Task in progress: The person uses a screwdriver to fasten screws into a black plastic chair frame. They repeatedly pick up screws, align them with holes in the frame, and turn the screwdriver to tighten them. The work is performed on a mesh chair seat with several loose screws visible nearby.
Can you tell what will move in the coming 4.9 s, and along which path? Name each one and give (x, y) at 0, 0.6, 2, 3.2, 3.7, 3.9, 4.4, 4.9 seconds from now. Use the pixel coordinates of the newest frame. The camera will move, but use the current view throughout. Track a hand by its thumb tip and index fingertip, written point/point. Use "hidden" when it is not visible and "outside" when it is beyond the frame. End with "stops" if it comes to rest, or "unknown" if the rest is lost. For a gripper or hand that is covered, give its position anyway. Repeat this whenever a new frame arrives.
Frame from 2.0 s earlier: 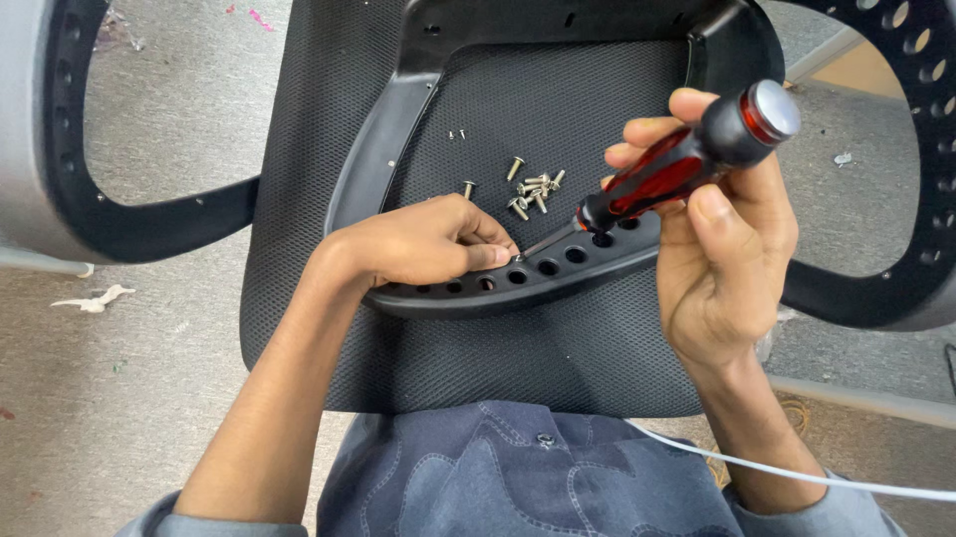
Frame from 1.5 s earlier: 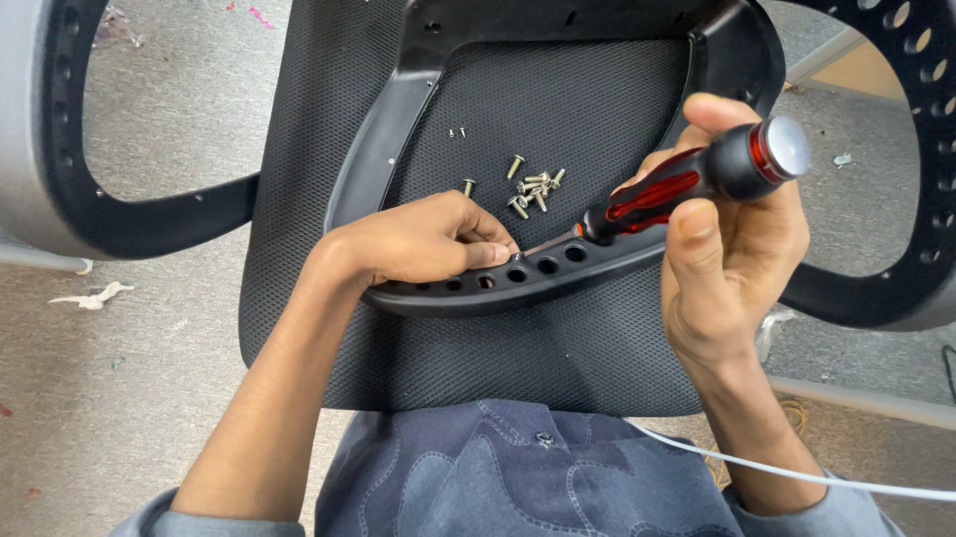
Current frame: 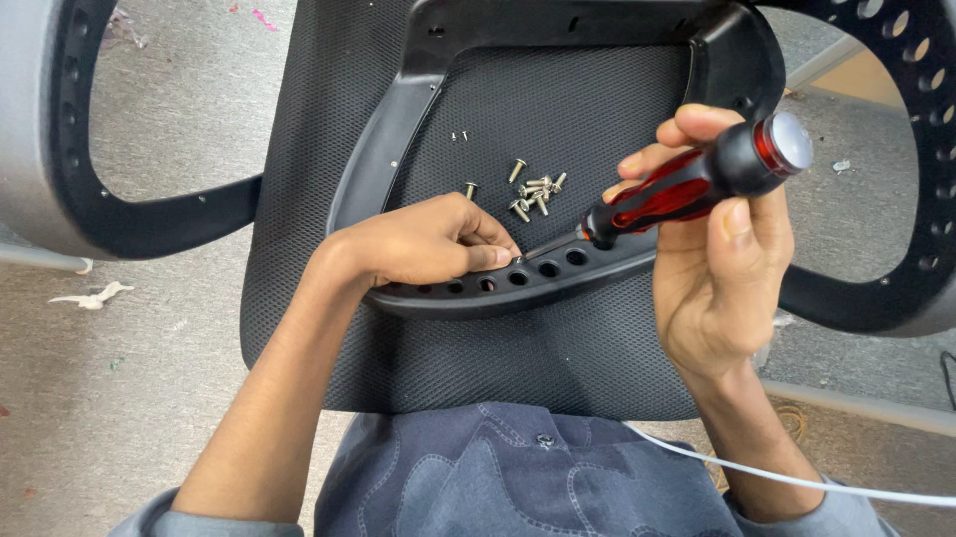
right hand: (734, 207)/(695, 134) (685, 228)/(711, 119) (678, 209)/(678, 141) (693, 219)/(697, 119) (725, 201)/(684, 133) (709, 208)/(685, 141) (754, 185)/(696, 119) (691, 194)/(700, 122)

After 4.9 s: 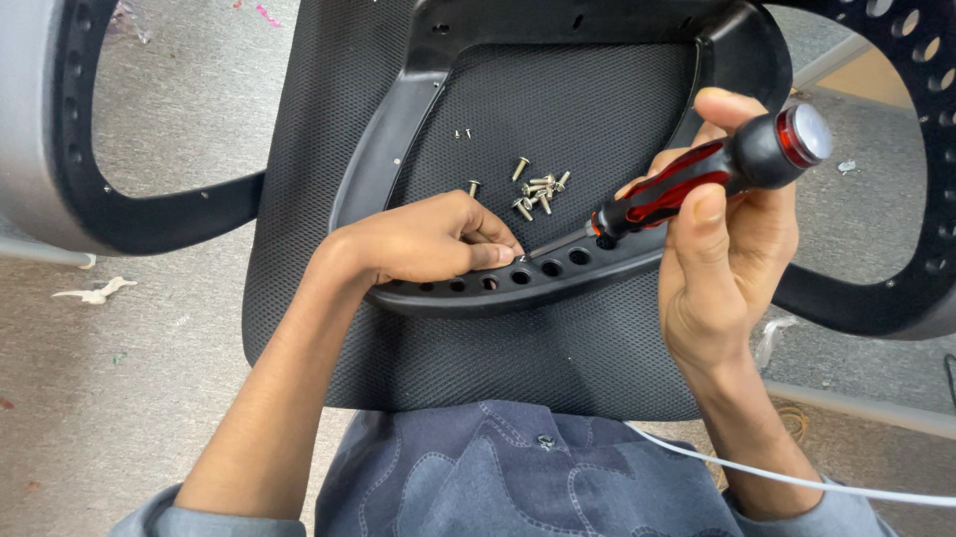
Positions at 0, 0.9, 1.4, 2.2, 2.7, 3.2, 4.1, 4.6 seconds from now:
red and black screwdriver: (687, 183) (675, 189) (682, 175) (692, 206) (685, 185) (662, 179) stops
right hand: (698, 192)/(707, 119) (697, 215)/(706, 128) (709, 196)/(704, 115) (690, 212)/(705, 101) (727, 207)/(717, 126) (722, 205)/(686, 142) (686, 216)/(685, 131) (715, 189)/(688, 121)

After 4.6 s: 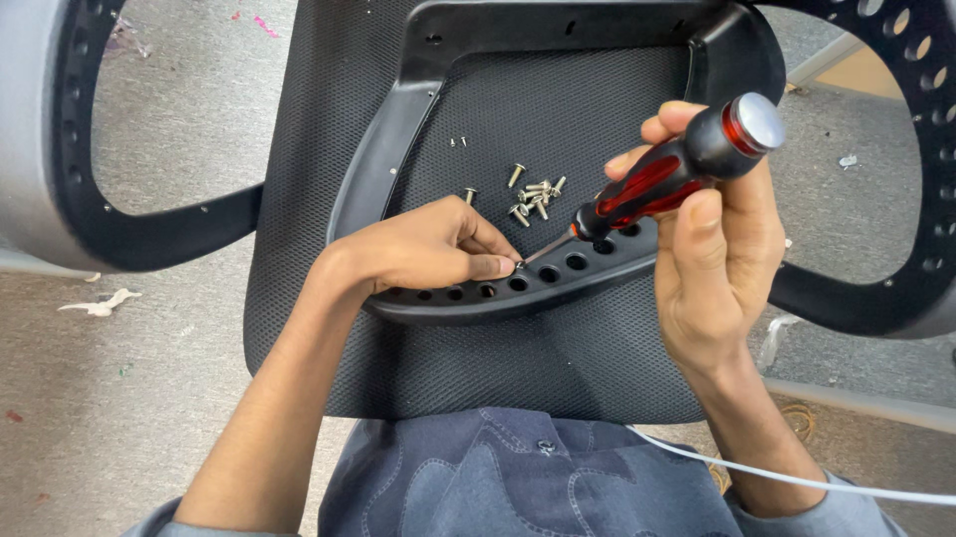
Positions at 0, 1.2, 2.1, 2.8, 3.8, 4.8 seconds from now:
red and black screwdriver: (654, 179) (675, 197) (661, 193) (660, 184) (678, 197) (669, 202)
right hand: (706, 195)/(679, 127) (678, 220)/(693, 124) (667, 221)/(676, 145) (677, 217)/(681, 132) (676, 214)/(686, 135) (675, 234)/(676, 152)

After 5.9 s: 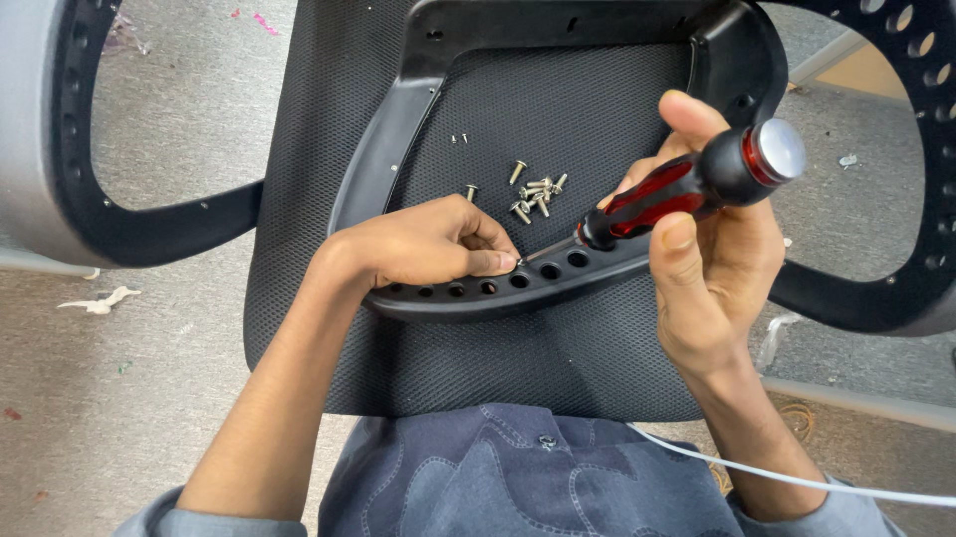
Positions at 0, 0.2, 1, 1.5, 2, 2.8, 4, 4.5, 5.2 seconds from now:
red and black screwdriver: (666, 194) (659, 181) (691, 207) (720, 188) (699, 193) (695, 195) (699, 187) (702, 178) (728, 157)
black plastic armrest frame: (536, 282) (536, 282) (536, 282) (536, 282) (536, 282) (536, 282) (540, 280) (544, 289) (556, 279)
tiny silver screw: (520, 261) (520, 262) (522, 260) (526, 257) hidden hidden (459, 149) stops
left hand: (511, 267)/(515, 269) (510, 267)/(518, 271) (511, 270)/(521, 264) (516, 268)/(530, 249) (517, 262)/(521, 257) (477, 169)/(474, 169) (518, 330)/(460, 272) (518, 331)/(448, 310) (546, 322)/(473, 314)
right hand: (667, 227)/(678, 125) (690, 208)/(683, 127) (689, 217)/(700, 123) (800, 158)/(773, 106) (770, 165)/(741, 128) (765, 167)/(733, 133) (775, 156)/(740, 121) (778, 147)/(738, 111) (798, 152)/(758, 94)

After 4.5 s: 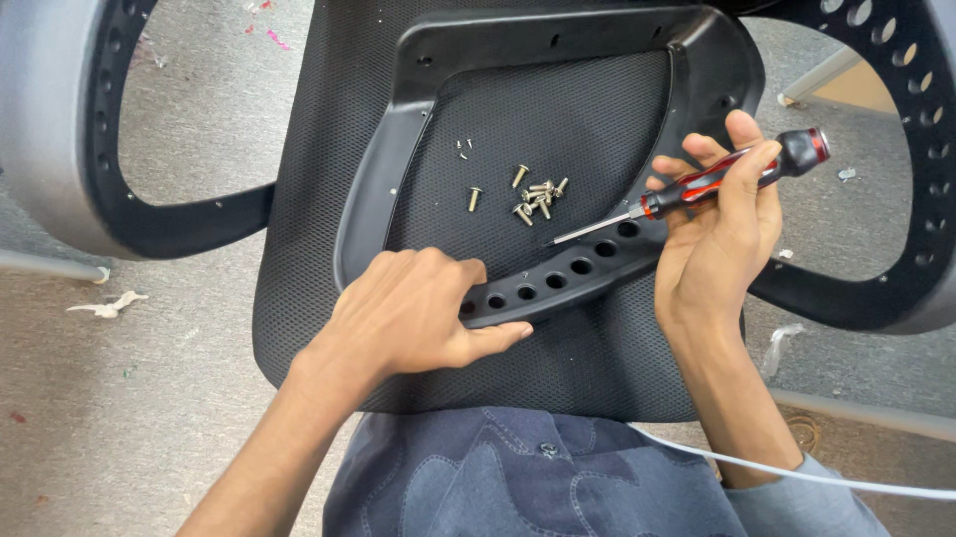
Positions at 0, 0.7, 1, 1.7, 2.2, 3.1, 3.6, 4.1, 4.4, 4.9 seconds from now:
red and black screwdriver: (699, 183) (724, 163) (735, 162) (681, 176) (649, 181) (582, 204) (546, 226) (525, 222) (503, 208) (506, 196)
black plastic armrest frame: (544, 291) (555, 281) (584, 283) (583, 303) (576, 303) (545, 325) stops
left hand: (518, 333)/(449, 312) (546, 323)/(474, 315) (577, 328)/(509, 325) (540, 298)/(521, 291) (408, 270)/(396, 224) (407, 274)/(403, 238) (408, 271)/(403, 235) (408, 274)/(404, 238) (411, 268)/(424, 240) (463, 302)/(482, 292)
right hand: (773, 153)/(734, 118) (793, 157)/(753, 102) (793, 161)/(767, 92) (677, 208)/(708, 109) (657, 208)/(672, 117) (569, 240)/(592, 133) (526, 261)/(552, 157) (512, 265)/(521, 151) (497, 247)/(498, 146) (507, 222)/(491, 144)

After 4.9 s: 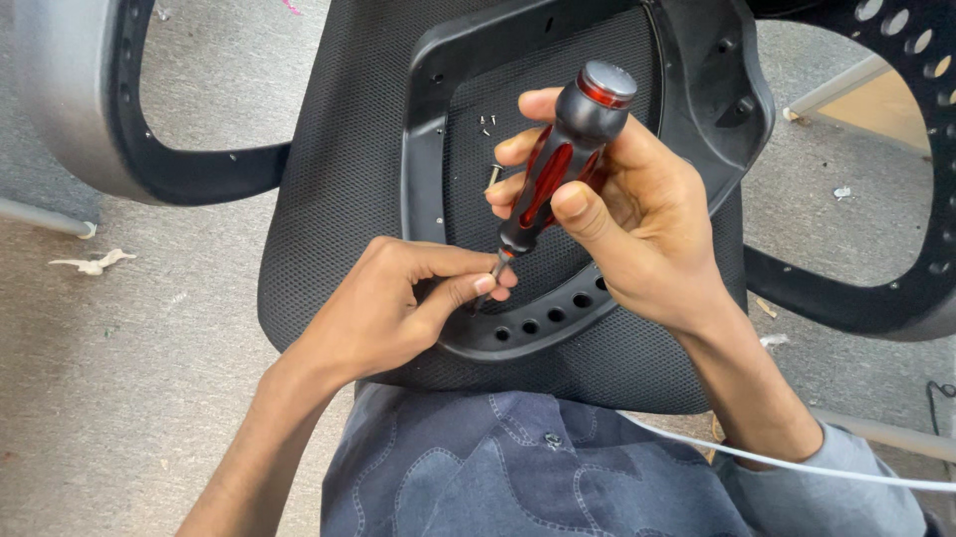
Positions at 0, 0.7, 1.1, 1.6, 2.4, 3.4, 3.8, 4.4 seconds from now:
red and black screwdriver: (556, 172) (554, 184) (552, 184) (577, 208) (579, 207) (563, 203) (556, 198) (549, 224)
left hand: (492, 281)/(509, 273) (489, 290)/(504, 273) (492, 290)/(500, 272) (497, 308)/(500, 281) (494, 289)/(478, 287) (494, 282)/(459, 304) (495, 284)/(462, 298) (483, 288)/(471, 298)
right hand: (559, 197)/(542, 117) (536, 231)/(542, 137) (541, 227)/(540, 119) (532, 271)/(538, 152) (543, 257)/(539, 177) (535, 252)/(534, 179) (537, 250)/(525, 169) (518, 293)/(517, 204)

